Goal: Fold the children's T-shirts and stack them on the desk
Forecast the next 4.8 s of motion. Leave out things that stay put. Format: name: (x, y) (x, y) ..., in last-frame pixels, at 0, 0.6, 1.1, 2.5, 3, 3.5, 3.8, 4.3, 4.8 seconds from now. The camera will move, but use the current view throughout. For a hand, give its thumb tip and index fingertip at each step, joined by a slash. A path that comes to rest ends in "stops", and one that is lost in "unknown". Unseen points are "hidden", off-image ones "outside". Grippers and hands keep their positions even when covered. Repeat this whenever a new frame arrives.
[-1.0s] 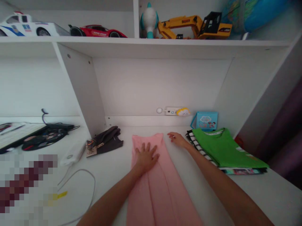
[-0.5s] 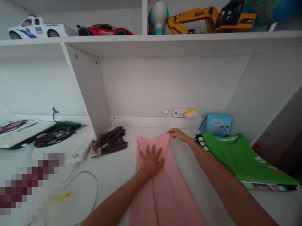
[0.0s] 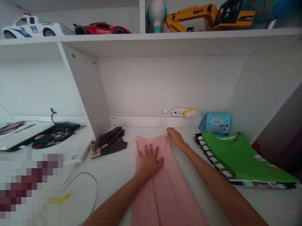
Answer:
pink T-shirt with black lettering: (160, 182) (160, 183) (162, 181) (166, 210) (167, 185) (162, 175) (162, 174) (170, 144) (167, 171)
left hand: (163, 158)/(158, 147) (158, 152)/(154, 144) (161, 154)/(153, 143) outside (147, 162)/(146, 163) (144, 152)/(142, 153) (143, 152)/(143, 151) (145, 140)/(146, 138) (175, 206)/(178, 191)
right hand: (167, 135)/(165, 132) (165, 135)/(165, 137) (167, 133)/(167, 132) outside (189, 164)/(189, 167) (177, 153)/(178, 152) (176, 155)/(180, 156) (197, 162)/(198, 163) (190, 172)/(183, 166)

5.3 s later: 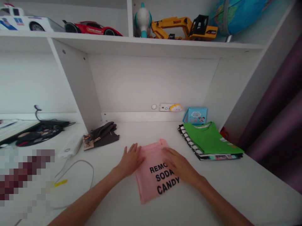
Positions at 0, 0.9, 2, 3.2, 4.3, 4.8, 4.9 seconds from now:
pink T-shirt with black lettering: (156, 171) (155, 165) (211, 127) hidden (212, 139) stops
dark gray printed T-shirt: (101, 136) (101, 136) (101, 136) (105, 135) (153, 148) (168, 132) (175, 139)
left hand: (142, 159)/(141, 151) (143, 173)/(141, 162) unknown
right hand: (164, 164)/(160, 154) (170, 166)/(167, 156) (231, 127)/(231, 127) unknown

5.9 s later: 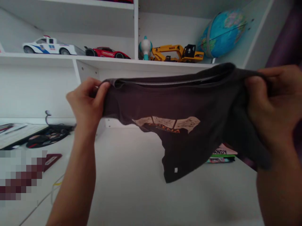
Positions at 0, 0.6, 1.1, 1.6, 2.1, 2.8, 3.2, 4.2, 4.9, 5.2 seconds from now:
dark gray printed T-shirt: (182, 119) (155, 161) (152, 168) (150, 163) (150, 162) (149, 162) (151, 165) (153, 165) (146, 135) (149, 126)
left hand: (107, 85)/(104, 88) (130, 121)/(128, 116) (141, 151)/(136, 142) (145, 164)/(142, 150) (128, 189)/(136, 181) (119, 187)/(124, 186) (117, 199)/(123, 196) (129, 181)/(128, 164) (131, 158)/(130, 161) (100, 110)/(97, 112)
right hand: (258, 76)/(247, 75) (169, 119)/(170, 116) (160, 151)/(162, 144) (161, 158)/(163, 149) unknown

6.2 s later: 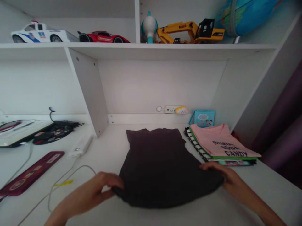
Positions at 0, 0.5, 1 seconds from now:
dark gray printed T-shirt: (159, 167) (159, 175) (156, 172)
left hand: (113, 196)/(120, 187) (151, 150)/(148, 142) (147, 150)/(145, 142)
right hand: (213, 180)/(204, 172) (183, 141)/(183, 138) (175, 132)/(173, 132)

